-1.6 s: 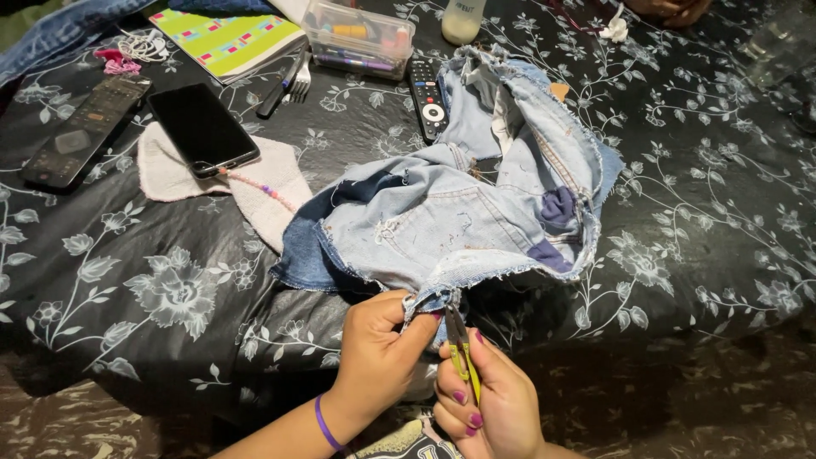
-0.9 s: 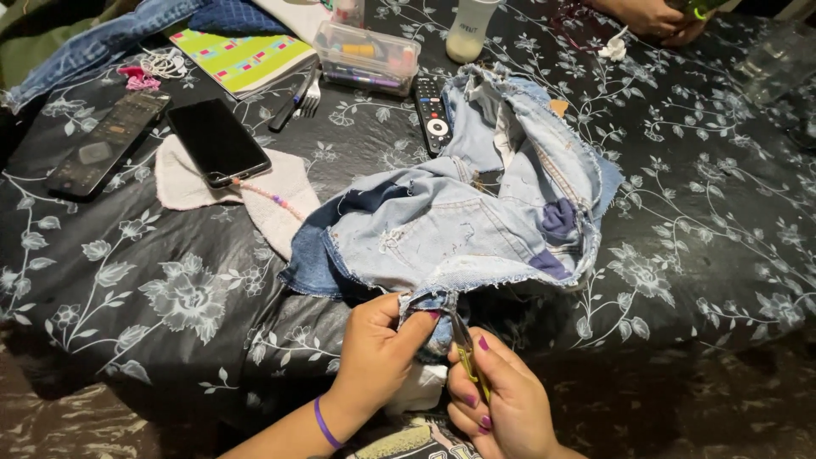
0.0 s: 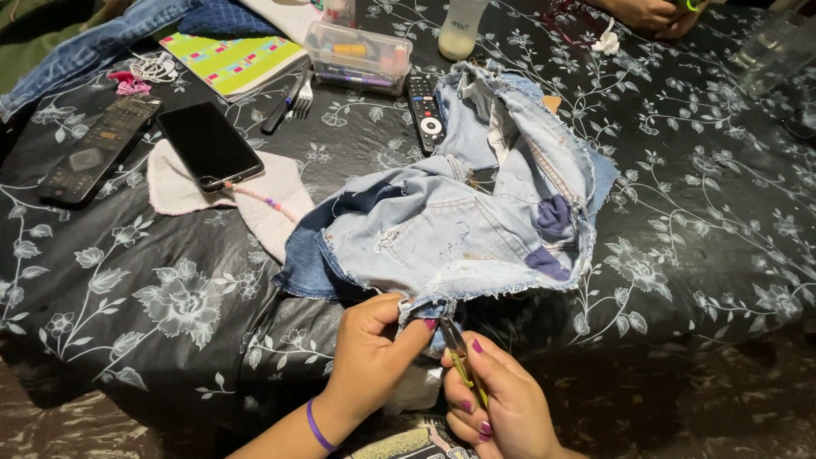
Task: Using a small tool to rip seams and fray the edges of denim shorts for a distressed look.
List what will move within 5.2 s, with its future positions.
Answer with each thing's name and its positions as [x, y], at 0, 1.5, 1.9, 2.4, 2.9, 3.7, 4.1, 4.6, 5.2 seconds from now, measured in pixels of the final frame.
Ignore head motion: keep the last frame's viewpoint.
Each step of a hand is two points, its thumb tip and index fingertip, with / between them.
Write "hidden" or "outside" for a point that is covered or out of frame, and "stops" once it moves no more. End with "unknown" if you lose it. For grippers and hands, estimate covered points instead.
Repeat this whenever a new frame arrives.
light blue denim shorts: [462, 219] [464, 221] [457, 222] [452, 226] [451, 229] [472, 190] [468, 164] [458, 167] [446, 165]
yellow-handled thread snips: [462, 360] [498, 347] [464, 339] [443, 315] [457, 314] [420, 231] [442, 190] [461, 196] [446, 219]
left hand: [426, 318]/[402, 346] [432, 312]/[388, 347] [427, 309]/[382, 339] [410, 303]/[375, 330] [406, 302]/[375, 338] [375, 226]/[352, 248] [397, 208]/[374, 225] [400, 212]/[369, 226] [395, 199]/[359, 224]
right hand: [468, 341]/[446, 359] [471, 358]/[484, 333] [437, 324]/[463, 332] [423, 307]/[438, 310] [418, 304]/[453, 323] [381, 221]/[400, 234] [407, 191]/[430, 198] [432, 217]/[443, 198] [447, 207]/[429, 231]

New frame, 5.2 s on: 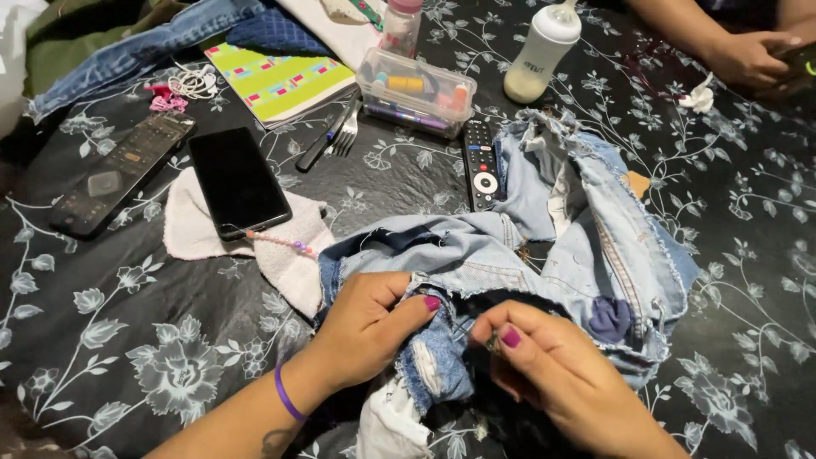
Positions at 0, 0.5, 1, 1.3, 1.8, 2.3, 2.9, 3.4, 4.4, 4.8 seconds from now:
light blue denim shorts: [504, 268] [498, 268] [495, 268] [493, 269] [499, 269] [504, 270] [504, 270] [528, 269] [544, 269] [538, 266]
yellow-handled thread snips: [495, 342] [472, 322] [517, 330] [512, 356] [506, 359] [542, 331] [535, 335] [524, 332] [498, 308] [500, 304]
left hand: [434, 297]/[387, 323] [435, 294]/[386, 327] [439, 305]/[385, 331] [449, 321]/[397, 345] [457, 333]/[410, 354] [451, 323]/[402, 347] [450, 319]/[400, 344] [457, 313]/[458, 306] [430, 297]/[431, 301] [451, 312]/[432, 314]
right hand: [500, 331]/[470, 347] [488, 323]/[474, 334] [467, 330]/[489, 334] [459, 330]/[500, 357] [474, 335]/[494, 349] [480, 319]/[529, 334] [473, 329]/[522, 340] [472, 325]/[516, 335] [454, 328]/[476, 316] [450, 323]/[487, 316]

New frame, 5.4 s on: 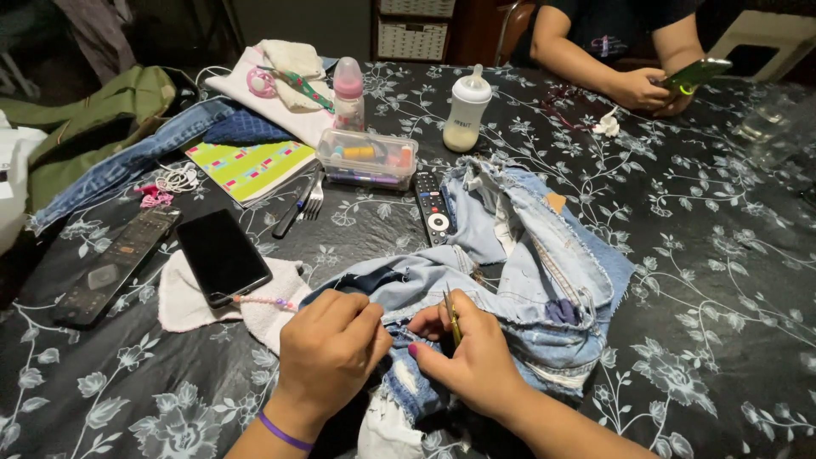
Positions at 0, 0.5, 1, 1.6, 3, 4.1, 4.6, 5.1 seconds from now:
light blue denim shorts: [474, 280] [468, 277] [460, 282] [461, 291] [448, 295] [443, 297] [461, 300] [460, 299]
yellow-handled thread snips: [453, 319] [476, 306] [488, 322] [492, 294] [499, 286] [477, 340] [455, 377] [446, 366]
left hand: [376, 311]/[375, 316] [399, 343]/[385, 339] [395, 341]/[406, 325] [386, 343]/[404, 334] [408, 363]/[411, 340] [406, 364]/[413, 362] [419, 399]/[406, 409] [419, 390]/[425, 379]
right hand: [415, 347]/[453, 333] [437, 323]/[468, 314] [434, 335]/[478, 311] [455, 319]/[482, 318] [455, 316]/[488, 307] [435, 365]/[464, 343] [422, 400]/[444, 386] [413, 409]/[425, 363]

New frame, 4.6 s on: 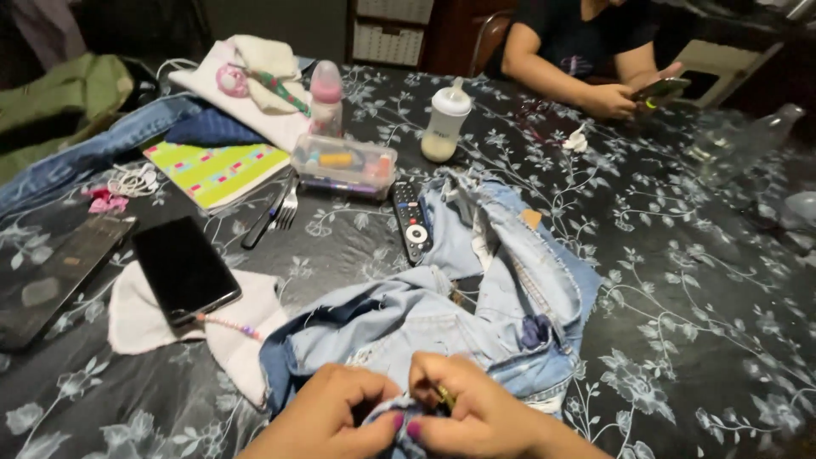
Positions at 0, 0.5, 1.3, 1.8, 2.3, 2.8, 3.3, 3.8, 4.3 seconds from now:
light blue denim shorts: [446, 316] [444, 314] hidden hidden [454, 321] [476, 344] [472, 375] [472, 381] [475, 385]
yellow-handled thread snips: [441, 397] [431, 384] hidden hidden [462, 418] [479, 372] [494, 449] [494, 431] [508, 400]
left hand: [404, 419]/[389, 430] [401, 408]/[407, 396] unknown
right hand: [408, 422]/[430, 406] [399, 431]/[409, 380] unknown

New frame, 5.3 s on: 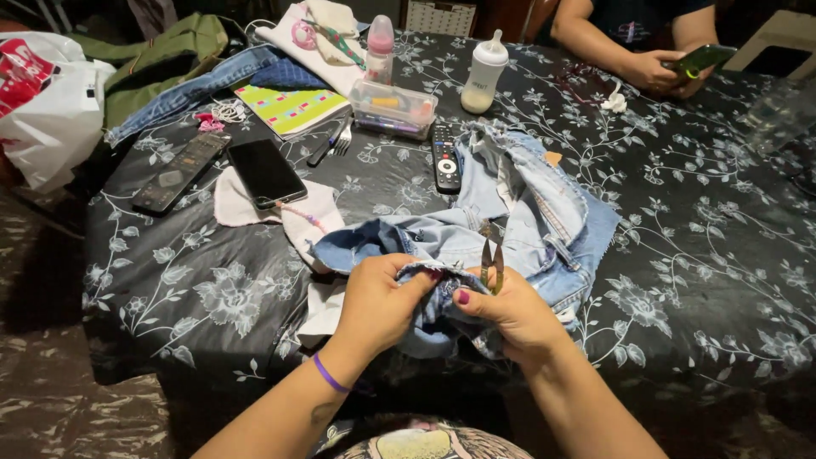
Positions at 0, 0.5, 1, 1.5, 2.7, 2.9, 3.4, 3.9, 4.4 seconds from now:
yellow-handled thread snips: [492, 269] [494, 277] [493, 266] [497, 254] [489, 337] [486, 336] stops
left hand: [435, 277]/[434, 275] [435, 280]/[439, 283] [433, 285]/[438, 296] [430, 294]/[422, 274] [462, 322]/[463, 290] [463, 322]/[464, 292] [463, 321]/[466, 294] stops
right hand: [446, 295]/[455, 298] [455, 307]/[455, 304] [460, 288]/[472, 293] [469, 245]/[470, 265] [501, 332]/[501, 366] [498, 333]/[501, 367] [490, 333]/[502, 363] stops

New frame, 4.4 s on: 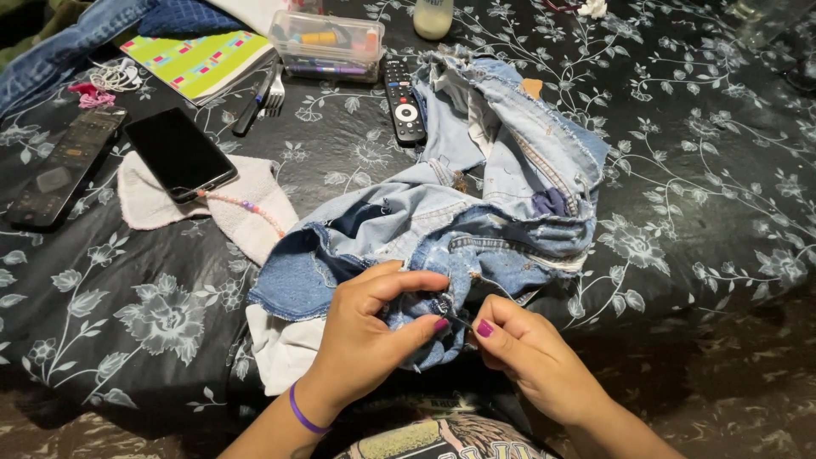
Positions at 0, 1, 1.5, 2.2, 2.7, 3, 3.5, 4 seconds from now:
yellow-handled thread snips: [469, 326] [469, 323] [466, 320] [472, 268] [471, 263] [466, 261] [480, 272] [459, 317]
left hand: [445, 318]/[443, 285] [435, 314]/[441, 277] [440, 313]/[446, 273] [441, 310]/[437, 267] [426, 304]/[400, 261] [421, 309]/[400, 262] [413, 310]/[389, 266] [415, 310]/[390, 268]
right hand: [478, 323]/[493, 350] [478, 318]/[492, 347] [476, 317]/[484, 343] [437, 286]/[453, 288] [442, 266]/[453, 275] [438, 259]/[449, 271] [493, 285]/[475, 302] [467, 317]/[474, 344]

